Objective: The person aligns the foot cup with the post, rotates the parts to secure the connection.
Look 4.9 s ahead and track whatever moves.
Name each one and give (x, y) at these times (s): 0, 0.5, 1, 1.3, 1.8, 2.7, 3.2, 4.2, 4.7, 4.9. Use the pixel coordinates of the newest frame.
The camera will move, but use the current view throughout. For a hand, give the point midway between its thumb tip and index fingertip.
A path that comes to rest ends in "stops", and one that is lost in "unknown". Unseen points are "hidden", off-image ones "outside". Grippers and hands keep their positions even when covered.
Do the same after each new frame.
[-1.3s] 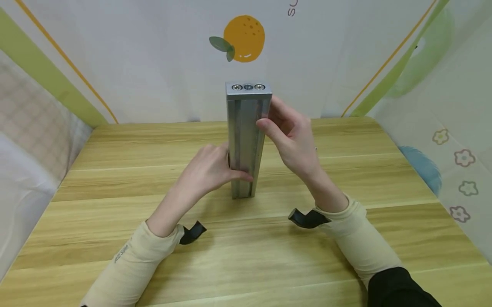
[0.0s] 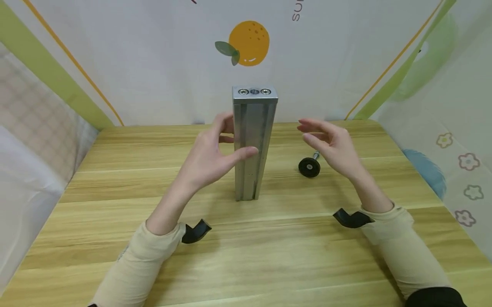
black foot cup with threaded stem: (311, 165) (311, 165) (311, 165) (311, 165) (309, 166) (307, 166) (306, 165) (307, 162) (307, 158) (308, 153)
left hand: (246, 134) (250, 120) (248, 124) stops
right hand: (299, 129) (295, 142) (300, 156) (301, 164) (303, 168) (301, 170) (301, 168) (302, 164) (301, 158) (302, 154)

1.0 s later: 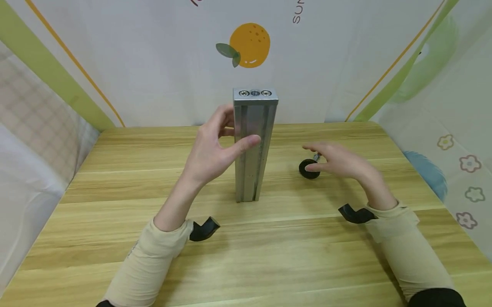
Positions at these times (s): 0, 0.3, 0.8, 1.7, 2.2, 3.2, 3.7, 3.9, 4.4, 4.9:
black foot cup with threaded stem: (311, 166) (311, 166) (310, 167) (307, 167) (306, 166) (307, 163) (307, 158) (308, 154) (306, 146) (306, 134)
right hand: (301, 157) (301, 165) (304, 169) (302, 171) (301, 169) (303, 165) (302, 159) (302, 156) (301, 147) (302, 130)

